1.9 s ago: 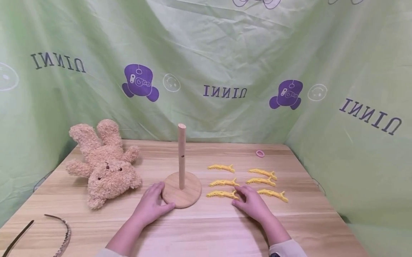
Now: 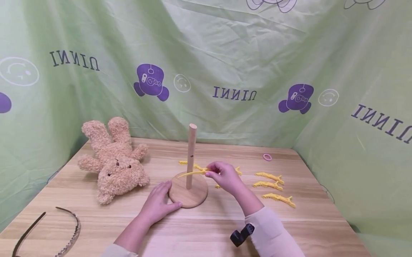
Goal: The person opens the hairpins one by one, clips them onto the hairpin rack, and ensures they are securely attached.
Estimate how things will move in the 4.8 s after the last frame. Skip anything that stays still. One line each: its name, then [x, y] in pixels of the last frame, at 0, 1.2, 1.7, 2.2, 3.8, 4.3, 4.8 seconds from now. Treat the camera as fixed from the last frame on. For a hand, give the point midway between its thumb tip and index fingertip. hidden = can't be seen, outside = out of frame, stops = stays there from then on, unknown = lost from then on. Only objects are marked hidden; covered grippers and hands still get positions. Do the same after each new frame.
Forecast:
yellow hair clip: [218, 186] [218, 186] [218, 186] [231, 185] [202, 163] [194, 165] [193, 168]
right hand: [206, 173] [218, 170] [238, 180] [242, 186] [215, 167] [206, 169] [204, 169]

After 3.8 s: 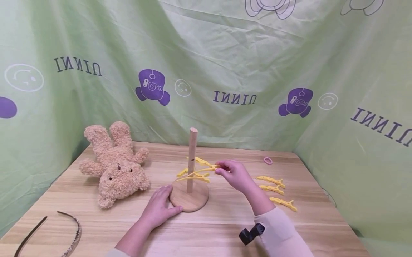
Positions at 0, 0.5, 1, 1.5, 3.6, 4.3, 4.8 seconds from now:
yellow hair clip: [203, 166] [195, 168] [194, 171] stops
yellow hair clip: [284, 203] [284, 203] [284, 203] [284, 203] [280, 197] [242, 173] [209, 164]
right hand: [215, 170] [207, 172] [205, 173] [213, 173] [291, 200] [254, 180] [222, 170]

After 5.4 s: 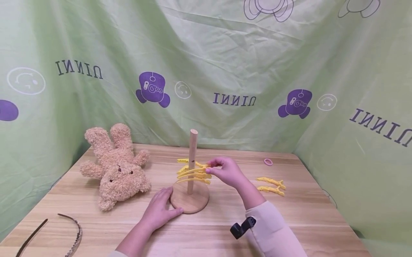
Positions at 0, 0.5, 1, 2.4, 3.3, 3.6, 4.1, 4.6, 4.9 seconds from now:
yellow hair clip: [271, 189] [271, 189] [271, 189] [271, 189] [270, 189] [269, 190] [267, 190] [259, 173] [243, 166]
right hand: [206, 170] [205, 169] [207, 169] [276, 187] [279, 191] [280, 195] [278, 195] [269, 182] [254, 174]

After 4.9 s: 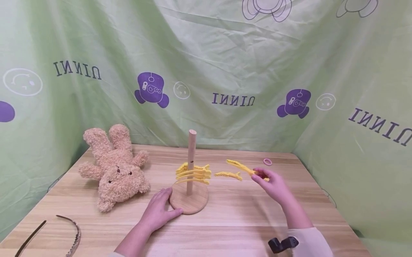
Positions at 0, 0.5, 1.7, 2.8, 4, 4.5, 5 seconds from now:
yellow hair clip: [242, 166] [211, 160] [195, 164] stops
yellow hair clip: [271, 181] [271, 181] [271, 181] [271, 181] [270, 181] [268, 180] [247, 168]
right hand: [254, 174] [226, 166] [205, 166] [267, 175] [281, 186] [276, 187] [259, 175]

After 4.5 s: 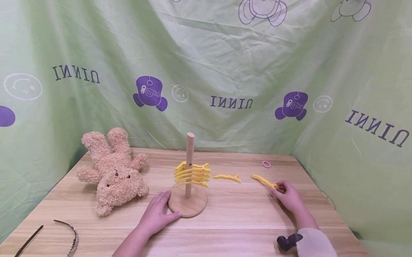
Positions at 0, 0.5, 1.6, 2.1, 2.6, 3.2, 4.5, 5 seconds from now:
yellow hair clip: [266, 182] [245, 170] [194, 159] [192, 162] stops
right hand: [275, 189] [257, 177] [208, 165] [204, 165] [205, 163] [222, 163] [237, 180] [242, 181]

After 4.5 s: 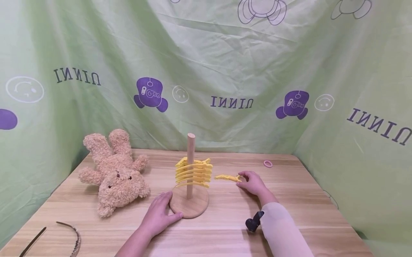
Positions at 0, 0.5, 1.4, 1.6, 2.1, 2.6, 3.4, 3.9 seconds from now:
yellow hair clip: [229, 178] [234, 177] [231, 160] [226, 156] [204, 153] [194, 155] [194, 158] [195, 158]
right hand: [238, 180] [243, 181] [245, 165] [241, 161] [219, 156] [207, 157] [206, 159] unknown

